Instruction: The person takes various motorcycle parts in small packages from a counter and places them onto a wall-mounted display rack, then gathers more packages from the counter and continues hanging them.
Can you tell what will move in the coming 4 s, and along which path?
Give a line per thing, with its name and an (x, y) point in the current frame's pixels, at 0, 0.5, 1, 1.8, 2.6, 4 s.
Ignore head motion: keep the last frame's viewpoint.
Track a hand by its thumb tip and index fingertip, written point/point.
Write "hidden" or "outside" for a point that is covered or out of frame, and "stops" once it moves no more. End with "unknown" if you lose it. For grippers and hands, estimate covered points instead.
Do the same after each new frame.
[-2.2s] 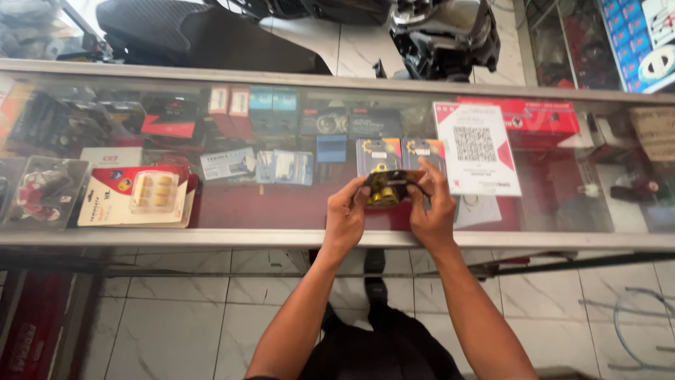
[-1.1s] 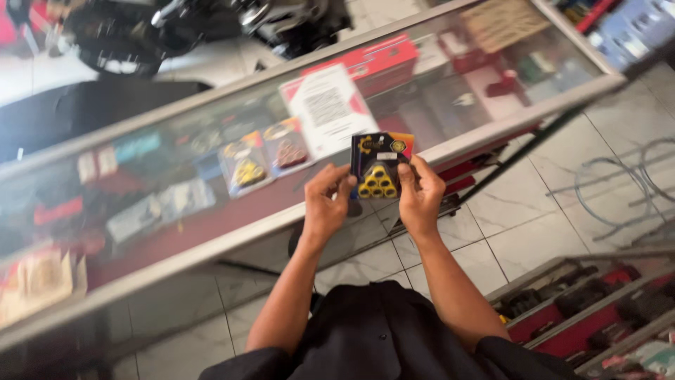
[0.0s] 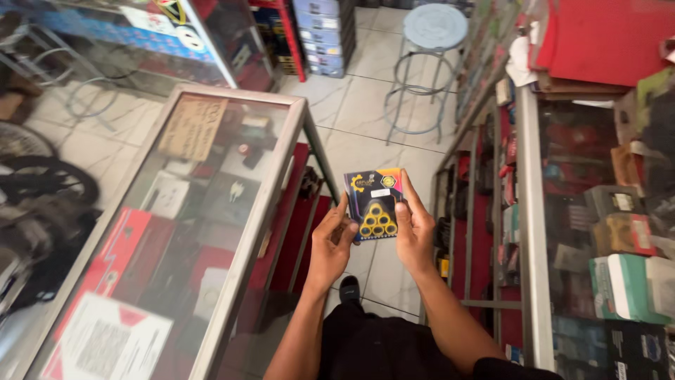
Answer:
blister pack of yellow roller weights: (374, 204) (401, 143) (422, 112) (500, 17) outside outside
left hand: (359, 224)/(347, 193) (378, 166)/(378, 125) (395, 133)/(403, 95) (470, 40)/(478, 7) outside outside
right hand: (398, 202)/(405, 172) (420, 144)/(442, 118) (436, 113)/(465, 93) (520, 9)/outside outside outside

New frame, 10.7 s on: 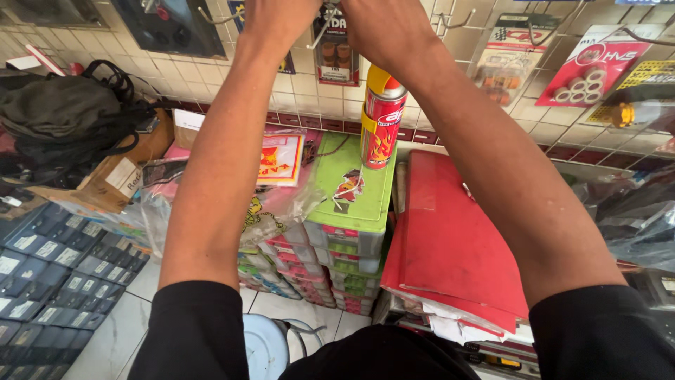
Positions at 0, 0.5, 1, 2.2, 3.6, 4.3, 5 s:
right hand: (357, 18)/(351, 10) (361, 24)/(361, 17) (360, 77)/(356, 51) outside outside outside unknown

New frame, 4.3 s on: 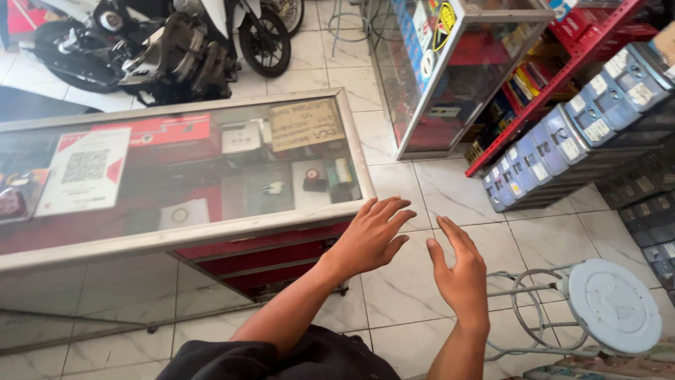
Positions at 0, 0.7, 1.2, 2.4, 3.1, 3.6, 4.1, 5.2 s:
left hand: (404, 238)/(411, 213) (159, 269)/(148, 241) (3, 328)/outside outside outside outside outside outside
right hand: (428, 239)/(438, 216) (181, 266)/(179, 238) (25, 318)/(14, 290) outside outside outside outside outside

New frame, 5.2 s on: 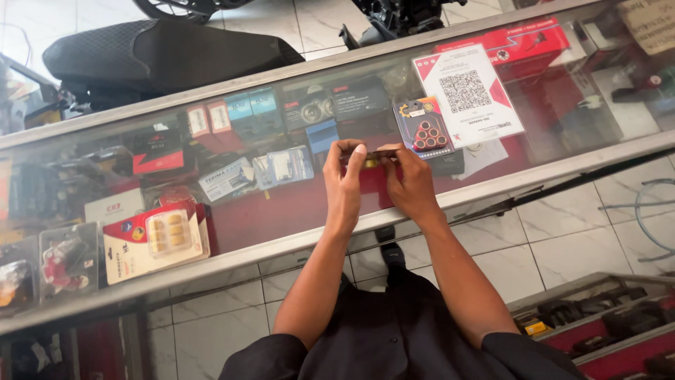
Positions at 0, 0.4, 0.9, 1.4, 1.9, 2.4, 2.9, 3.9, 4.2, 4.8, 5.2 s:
blister pack of yellow roller weights: (373, 156) (377, 154) (397, 164) (471, 173) (588, 170) outside outside outside outside outside outside
left hand: (359, 148)/(362, 147) (365, 152)/(362, 149) (384, 150)/(374, 133) (508, 179)/(496, 117) (624, 177)/(611, 163) outside outside outside outside outside outside
right hand: (386, 158)/(382, 149) (387, 157)/(384, 141) (426, 167)/(416, 157) (525, 187)/(528, 172) (630, 200)/(621, 197) outside outside outside outside outside outside

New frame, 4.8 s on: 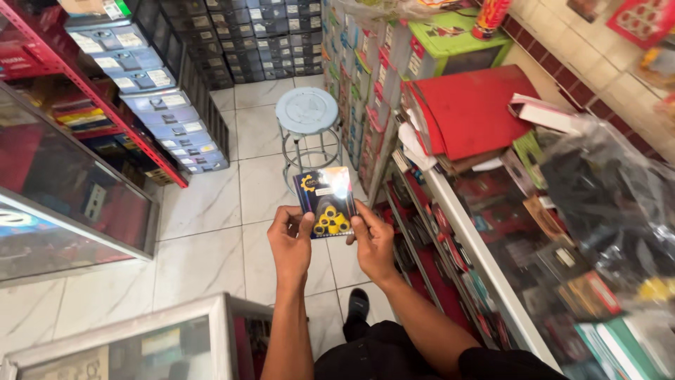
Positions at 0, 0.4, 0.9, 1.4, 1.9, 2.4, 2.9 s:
blister pack of yellow roller weights: (326, 203) (365, 134) (366, 106) (339, 64) (332, 50) (353, 24) (393, 15)
left hand: (313, 213)/(309, 216) (350, 146)/(347, 149) (355, 116)/(352, 119) (327, 72)/(325, 75) (319, 56)/(316, 62) (339, 28)/(341, 33) (377, 15)/(376, 21)
right hand: (355, 217)/(352, 199) (389, 146)/(385, 135) (388, 111)/(383, 106) (357, 71)/(356, 66) (347, 58)/(348, 54) (366, 35)/(368, 30) (402, 27)/(407, 24)

